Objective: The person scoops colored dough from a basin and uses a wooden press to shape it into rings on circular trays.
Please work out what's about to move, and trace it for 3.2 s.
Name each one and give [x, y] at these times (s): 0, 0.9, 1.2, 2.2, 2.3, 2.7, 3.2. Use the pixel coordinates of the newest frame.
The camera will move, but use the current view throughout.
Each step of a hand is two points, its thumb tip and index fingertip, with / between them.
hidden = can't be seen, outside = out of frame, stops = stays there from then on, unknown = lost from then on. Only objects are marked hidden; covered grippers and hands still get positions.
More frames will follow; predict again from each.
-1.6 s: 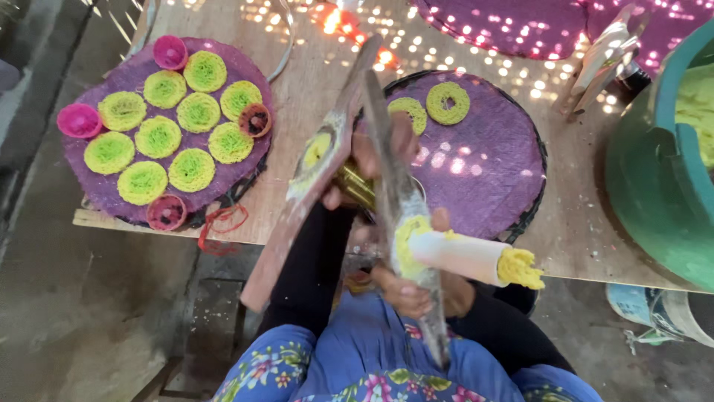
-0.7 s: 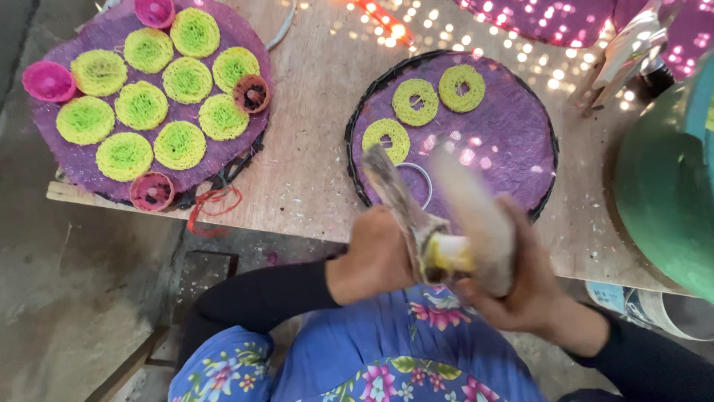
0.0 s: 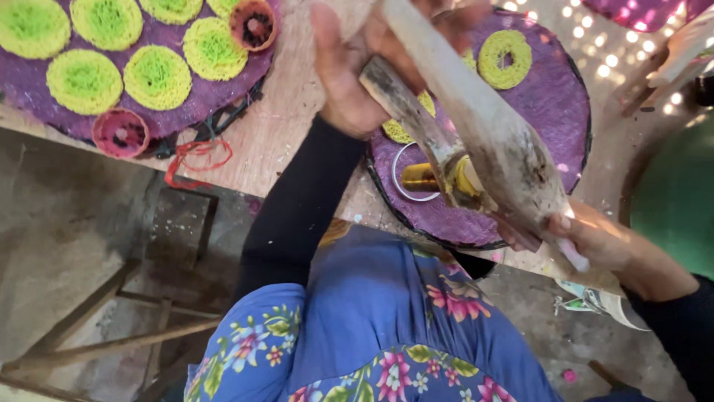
wooden press handle with white plunger: [504, 156] [471, 157] [480, 157] [482, 142] [495, 144] [482, 135] [377, 115]
wooden press handle with brass barrel: [457, 176] [434, 180] [447, 180] [443, 164] [453, 158] [436, 157] [371, 160]
left hand: [304, 25]/[425, 11] [327, 39]/[364, 82] [347, 50]/[372, 86] [359, 29]/[386, 58] [382, 31]/[406, 50] [474, 168]/[475, 122] [413, 154]/[389, 110]
right hand: [563, 216]/[512, 211] [521, 198]/[511, 220] [534, 195]/[539, 220] [524, 194]/[545, 217] [535, 190]/[545, 210] [508, 204]/[500, 188] [424, 200]/[438, 154]

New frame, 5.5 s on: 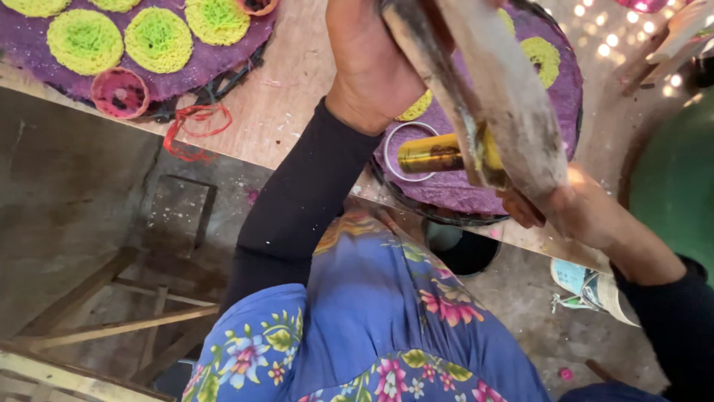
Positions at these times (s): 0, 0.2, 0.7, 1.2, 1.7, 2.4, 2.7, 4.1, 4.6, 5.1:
wooden press handle with white plunger: [519, 117] [472, 123] [447, 124] [465, 112] [436, 111] [495, 98] [505, 87] outside [549, 107] [439, 62]
wooden press handle with brass barrel: [474, 151] [439, 149] [419, 147] [434, 138] [406, 128] [448, 99] [457, 93] [425, 190] [419, 275] [369, 231]
left hand: outside outside/[374, 30] [302, 2]/[336, 54] [335, 8]/[359, 50] outside/[317, 36] [407, 133]/[412, 126] [396, 139]/[393, 125] [444, 228]/[453, 186] [482, 180]/[460, 155] [365, 168]/[373, 125]
right hand: [563, 191]/[505, 195] [523, 163]/[501, 194] [491, 154]/[502, 193] [507, 147]/[538, 181] [477, 148]/[495, 155] [524, 142]/[518, 142] [536, 135]/[533, 151] [525, 194]/[572, 164] [681, 173]/outside outside

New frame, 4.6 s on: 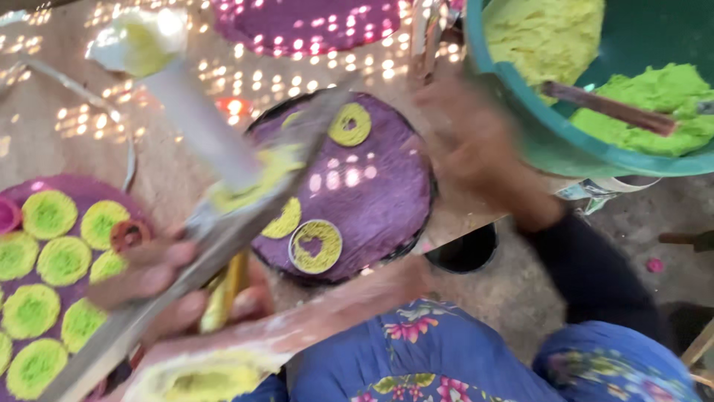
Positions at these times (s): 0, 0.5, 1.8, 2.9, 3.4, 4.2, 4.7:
wooden press handle with white plunger: [240, 207] [213, 203] [255, 134] [87, 177] [115, 187] [138, 154] [283, 224]
wooden press handle with brass barrel: [218, 374] [252, 339] [327, 209] [168, 186] [200, 198] [225, 159] [137, 236]
dough spatula with pinkish wooden handle: [608, 107] [582, 116] [601, 104] [341, 204] [300, 204] [352, 213] [562, 111]
lump of yellow dough: hidden [517, 96] [525, 61] [213, 157] [245, 157] [306, 171] hidden
left hand: [244, 271]/[183, 287] [221, 298]/[188, 277] [322, 142]/[280, 133] [196, 177]/[153, 155] [268, 172]/[223, 143] [212, 153]/[163, 129] [190, 154]/[144, 131]
right hand: [411, 143]/[424, 105] [597, 124]/[612, 128] [624, 135]/[603, 137] [405, 215]/[388, 189] [338, 217]/[340, 195] [392, 233]/[388, 219] [525, 80]/[539, 51]

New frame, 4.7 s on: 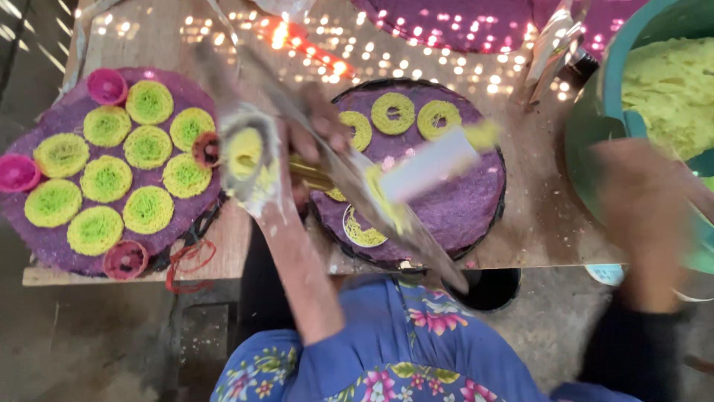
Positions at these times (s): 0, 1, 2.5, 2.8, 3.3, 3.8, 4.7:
wooden press handle with white plunger: [374, 195] [461, 207] [392, 182] [386, 188] [445, 170] [367, 175] [292, 174]
wooden press handle with brass barrel: [251, 156] [364, 238] [370, 208] [369, 213] [419, 199] [346, 212] [303, 211]
thin white ring mold: [366, 223] [366, 223] [366, 223] [366, 223] [366, 223] [366, 223] [394, 203]
left hand: [323, 101]/[295, 67] [382, 258]/[375, 225] [253, 130]/[280, 152] [253, 136]/[274, 150] [275, 140]/[345, 115] [388, 199]/[361, 168] [343, 194]/[305, 174]
right hand: [662, 146]/[684, 124] [450, 248]/[450, 183] [450, 200]/[455, 222] [443, 202]/[455, 228] [487, 197]/[487, 223] [404, 246]/[403, 211] [400, 228]/[413, 168]

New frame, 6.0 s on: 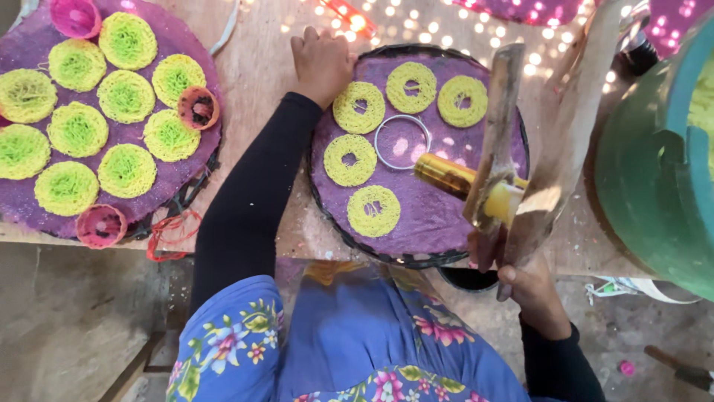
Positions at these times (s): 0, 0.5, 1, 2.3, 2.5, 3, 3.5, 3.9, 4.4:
wooden press handle with white plunger: [552, 168] [546, 170] [466, 142] [440, 140] [425, 138] [426, 141] [432, 122] [319, 149] [311, 148]
wooden press handle with brass barrel: [491, 199] [495, 175] [427, 168] [417, 162] [404, 159] [408, 162] [402, 153] [315, 189] [312, 185]
round purple-lined tray with black woven rim: [417, 156] [424, 136] [403, 146] stops
left hand: [354, 57]/[341, 52] [323, 162]/[309, 155] [296, 45]/[359, 66] [317, 63]/[330, 96] [293, 54]/[311, 88] [308, 62]/[324, 94] [443, 164]/[437, 122] [360, 172]/[337, 142] [356, 170]/[329, 141]
right hand: [506, 273]/[482, 243] [514, 251]/[504, 227] [515, 197]/[487, 193] [486, 163]/[517, 189] [461, 160]/[483, 178] [467, 164]/[496, 185] [513, 148]/[488, 179] [417, 191]/[420, 167] [423, 200]/[429, 178]

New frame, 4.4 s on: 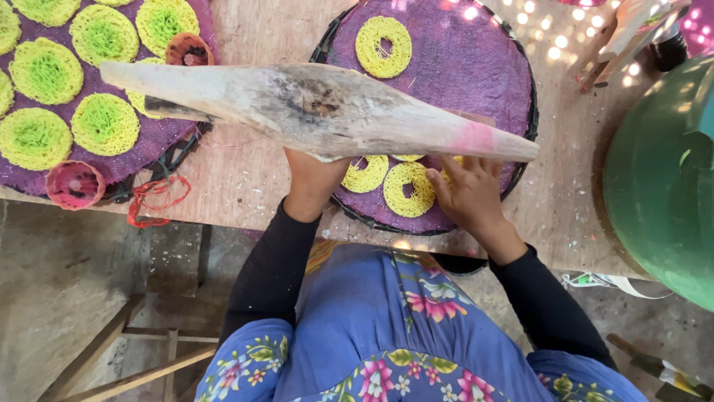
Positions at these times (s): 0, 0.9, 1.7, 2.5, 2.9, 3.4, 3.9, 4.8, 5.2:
wooden press handle with white plunger: [315, 109] [316, 109] [316, 105] [311, 104] [308, 104] [299, 103] [277, 105] [390, 159] [518, 259]
wooden press handle with brass barrel: [315, 152] [316, 149] [321, 147] [318, 144] [315, 144] [304, 145] [284, 148] [412, 205] [470, 231]
thin white ring mold: hidden hidden hidden [407, 140] [421, 138] [474, 150] stops
round purple-lined tray with black woven rim: [422, 112] [422, 112] [422, 112] [422, 112] [422, 112] [424, 112] [440, 122] [467, 136] [467, 136]
left hand: [364, 137]/[334, 102] [363, 132]/[332, 101] [365, 130]/[334, 100] [365, 127]/[332, 97] [358, 127]/[325, 96] [352, 123]/[317, 94] [330, 121]/[293, 91] [414, 180]/[412, 147] [485, 230]/[511, 206]
right hand: [431, 173]/[439, 149] [435, 167]/[433, 147] [426, 170]/[413, 160] [405, 169]/[427, 119] [412, 153]/[440, 84] [487, 123]/[509, 77] [547, 95]/[533, 94] [598, 240]/[589, 230] [664, 122]/[650, 83]

